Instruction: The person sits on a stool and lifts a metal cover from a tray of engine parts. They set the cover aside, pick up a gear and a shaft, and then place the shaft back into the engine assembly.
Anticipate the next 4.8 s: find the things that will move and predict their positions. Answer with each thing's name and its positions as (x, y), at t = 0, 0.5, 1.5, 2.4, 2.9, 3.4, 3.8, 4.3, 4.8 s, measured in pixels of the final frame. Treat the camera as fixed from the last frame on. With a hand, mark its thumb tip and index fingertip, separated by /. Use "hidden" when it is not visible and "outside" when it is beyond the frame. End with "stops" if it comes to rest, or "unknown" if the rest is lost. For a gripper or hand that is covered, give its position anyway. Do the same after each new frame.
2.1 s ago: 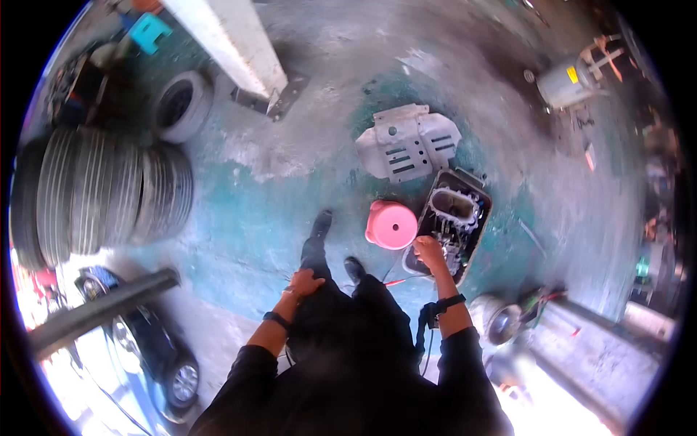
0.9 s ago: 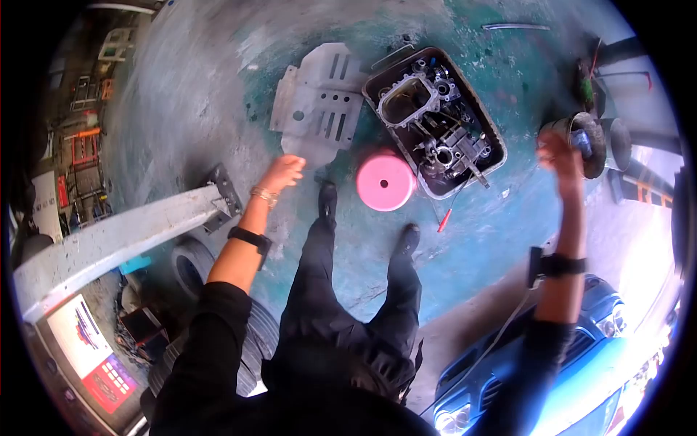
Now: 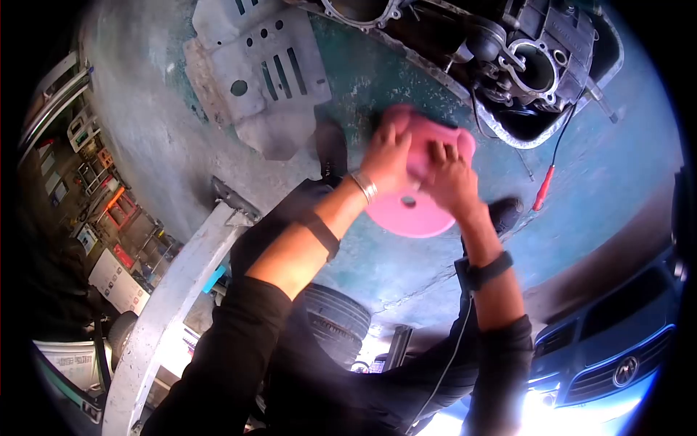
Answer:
pink plastic stool: (414, 180) (409, 228) (424, 219) (420, 224) stops
left hand: (414, 176)/(406, 131) (404, 235)/(415, 203) (398, 236)/(418, 200) (451, 192)/(455, 175) (358, 242)/(353, 161) (356, 207)/(356, 133) (331, 171)/(328, 123) (329, 173)/(322, 127) (314, 171)/(306, 125)
right hand: (421, 178)/(436, 136) (406, 251)/(420, 205) (415, 265)/(421, 217) (455, 192)/(473, 172) (548, 183)/(561, 190) (539, 166)/(531, 171) (553, 175)/(549, 181) (559, 185)/(574, 188) (612, 179)/(626, 166)

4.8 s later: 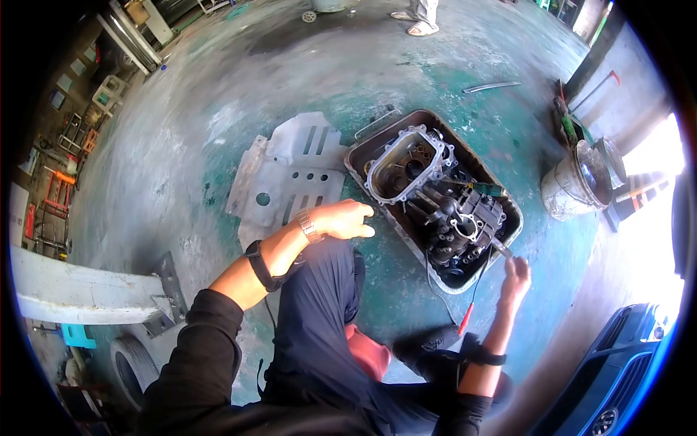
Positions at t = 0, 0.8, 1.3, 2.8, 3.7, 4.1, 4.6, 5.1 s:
slotted grey metal skid plate: (285, 177) (285, 177) (289, 190) (291, 191) (279, 182) stops
left hand: (369, 231)/(368, 213) (312, 147)/(317, 153) (310, 247)/(303, 247) (322, 260)/(319, 238) (346, 171)/(336, 174) (365, 181)/(361, 183) (372, 180)/(367, 181) (373, 181)/(368, 179)
right hand: (510, 257)/(518, 254) (495, 183)/(500, 180) (496, 195)/(497, 193) (521, 231)/(522, 227) (493, 206)/(492, 204) (483, 175)/(484, 174) (438, 153)/(449, 149) (431, 149)/(441, 144)

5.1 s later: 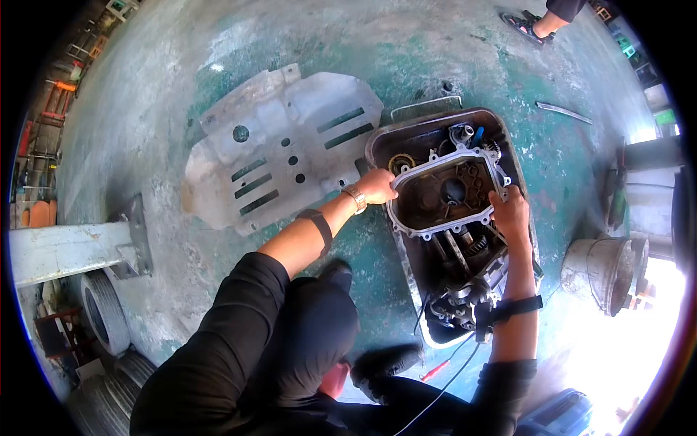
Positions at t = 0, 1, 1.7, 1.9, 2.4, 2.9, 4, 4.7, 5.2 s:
oval aluminium gearbox cover: (448, 193) (444, 194) (305, 225) (297, 235) (315, 230) (330, 225) (337, 233) stops
left hand: (396, 192)/(391, 186) (387, 183)/(393, 178) (252, 224)/(253, 225) (251, 229)/(253, 229) (270, 221)/(264, 224) (274, 239)/(269, 237) (510, 353)/(506, 321) (515, 316)/(511, 307) outside/(457, 424)
right hand: (492, 192)/(505, 187) (512, 207)/(507, 212) (373, 214)/(374, 219) (355, 229)/(359, 235) (363, 228)/(383, 221) (356, 223)/(392, 208) (536, 416)/(545, 398) (537, 390)/(544, 381) (531, 366)/(538, 358)

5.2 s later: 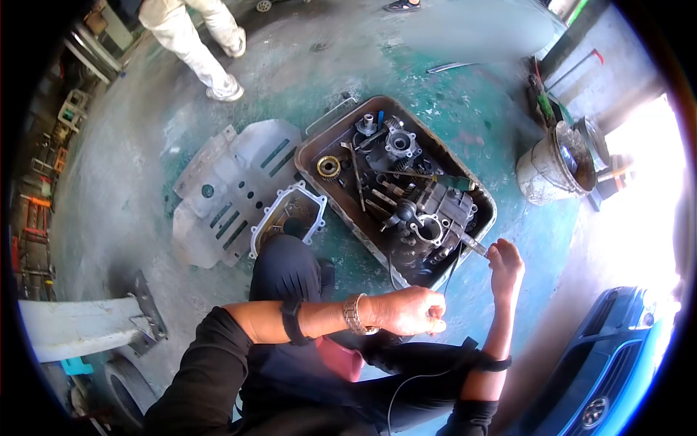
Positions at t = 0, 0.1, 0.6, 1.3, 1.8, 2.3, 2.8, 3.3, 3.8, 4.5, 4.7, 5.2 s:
long green-handled screwdriver: (446, 180) (446, 180) (446, 180) (446, 180) (446, 181) (441, 180) (520, 206) (500, 230) (495, 231) (501, 223) stops
left hand: (443, 326)/(437, 317) (441, 304)/(435, 295) (432, 283)/(419, 287) (434, 270)/(419, 275) (436, 267)/(427, 268) (437, 265)/(427, 266) (437, 269)/(431, 270) (439, 268)/(434, 272) (436, 263)/(432, 269) (429, 257)/(415, 267) (422, 254)/(419, 259) (383, 197)/(384, 205)
right hand: (494, 246)/(499, 239) (490, 244)/(497, 238) (467, 225)/(471, 221) (472, 191)/(484, 182) (460, 193)/(468, 173) (453, 192)/(459, 176) (529, 232)/(543, 220) (504, 244)/(517, 236) (505, 245)/(524, 242) (498, 235)/(511, 226) (495, 243)/(506, 234) (495, 244)/(504, 238)

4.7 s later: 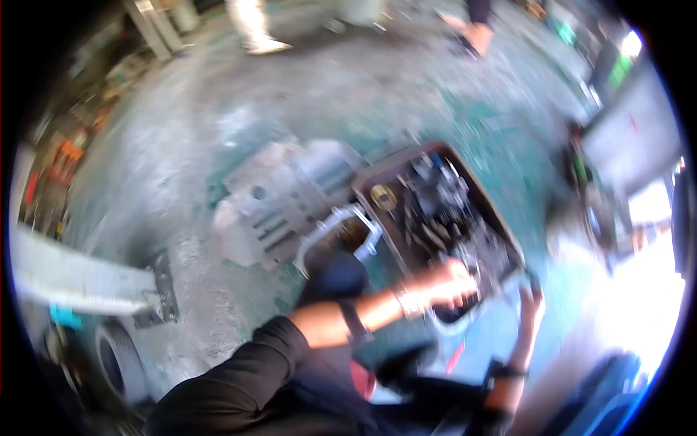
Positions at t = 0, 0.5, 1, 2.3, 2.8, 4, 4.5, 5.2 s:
gearbox lever with black knob: (453, 250) (453, 250) (453, 249) (452, 240) (443, 232) (438, 224) stops
left hand: (473, 285)/(469, 289) (448, 233)/(446, 240) (461, 249)/(453, 251) (470, 243)/(456, 238) (461, 231)/(448, 241) (456, 224)/(446, 228) (461, 231)/(451, 233) (457, 220)/(451, 234)
right hand: (522, 288)/(532, 282) (524, 289)/(531, 285) (537, 285)/(542, 278) (547, 291)/(548, 284) (550, 297)/(551, 290) (538, 286)/(541, 280) stops

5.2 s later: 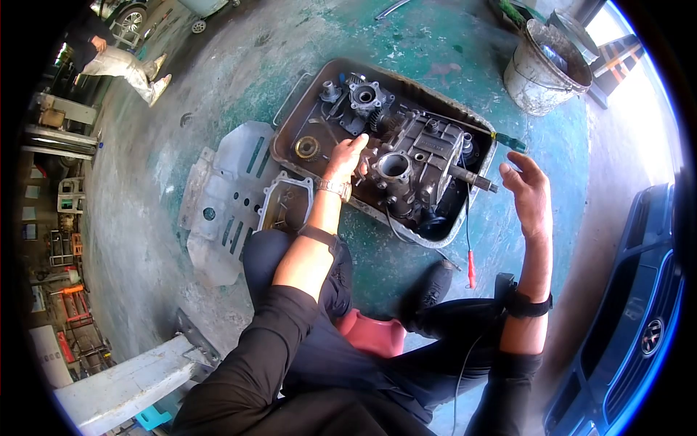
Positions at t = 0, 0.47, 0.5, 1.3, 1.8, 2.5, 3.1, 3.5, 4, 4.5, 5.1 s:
gearbox lever with black knob: (357, 148) (362, 149) (358, 148) (356, 151) (356, 152) (361, 156) (361, 154) (362, 154) (342, 154) (353, 153) (351, 152)
left hand: (366, 132)/(369, 150) (373, 133)/(376, 148) (369, 132)/(375, 148) (371, 147)/(365, 155) (370, 178)/(367, 188) (375, 172)/(373, 185) (373, 171)/(372, 183) (373, 173)/(368, 182) (344, 145)/(340, 149) (358, 152)/(348, 156) (358, 149)/(351, 156)

